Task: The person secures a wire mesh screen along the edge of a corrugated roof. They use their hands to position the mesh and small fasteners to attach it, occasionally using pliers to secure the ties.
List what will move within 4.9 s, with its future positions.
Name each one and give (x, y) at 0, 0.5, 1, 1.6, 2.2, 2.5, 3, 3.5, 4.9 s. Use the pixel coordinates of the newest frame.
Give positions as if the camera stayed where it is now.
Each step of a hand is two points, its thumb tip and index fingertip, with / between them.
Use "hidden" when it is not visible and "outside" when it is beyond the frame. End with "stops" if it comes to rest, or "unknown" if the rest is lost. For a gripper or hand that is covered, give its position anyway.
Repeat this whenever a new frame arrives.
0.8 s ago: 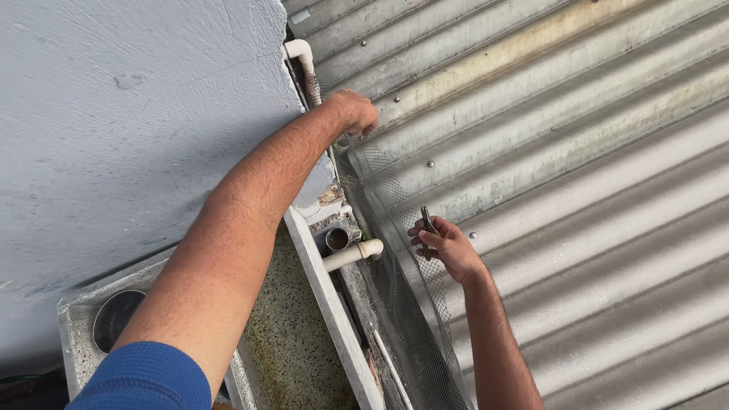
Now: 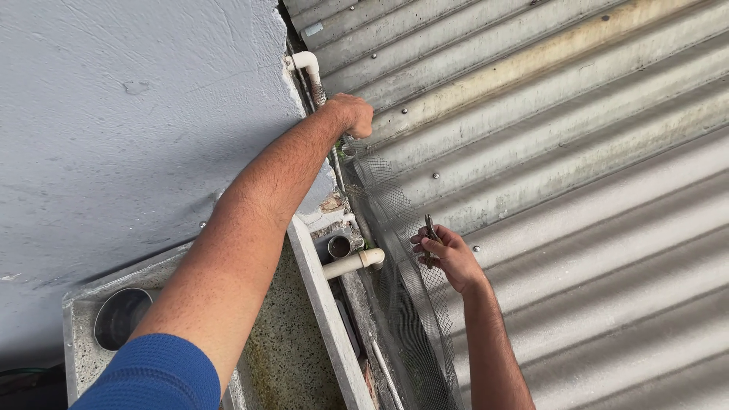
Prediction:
long gray wire mesh strip: (419, 303) (419, 299) (415, 324) (433, 403) outside outside outside outside outside
small dark metal pliers: (432, 235) (430, 236) (420, 248) (452, 314) outside outside (451, 396) (448, 399) outside
left hand: (362, 130)/(358, 133) (372, 132)/(378, 131) (394, 266)/(396, 243) (414, 380)/(419, 359) (427, 402)/(425, 397) (429, 407)/(427, 393) (435, 395)/(430, 396) (437, 395)/(425, 393) (449, 382)/(445, 381)
right hand: (422, 241)/(418, 234) (419, 242)/(418, 236) (400, 256)/(408, 251) (434, 324)/(439, 315) outside outside/(443, 409) (434, 405)/(435, 403) outside outside

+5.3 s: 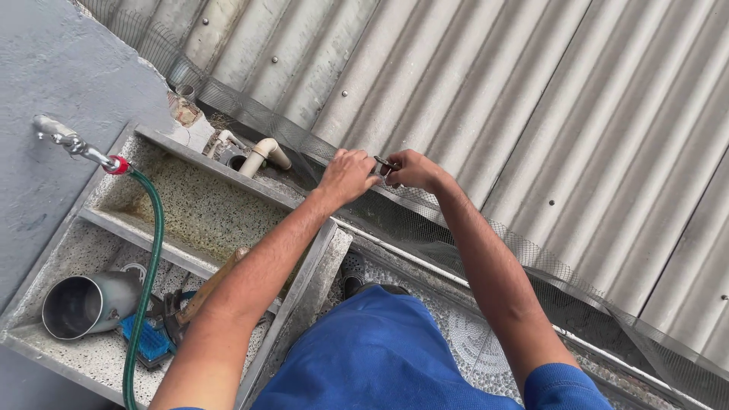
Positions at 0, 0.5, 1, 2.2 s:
long gray wire mesh strip: (380, 194) (386, 192) (423, 213) (507, 268)
small dark metal pliers: (387, 165) (393, 161) (475, 177) (595, 336)
left hand: (379, 178)/(370, 170) (379, 168)/(371, 170) (422, 185)/(418, 177) (570, 280)/(571, 260)
right hand: (382, 183)/(382, 177) (389, 181)/(386, 172) (461, 182)/(465, 173) (595, 340)/(583, 330)

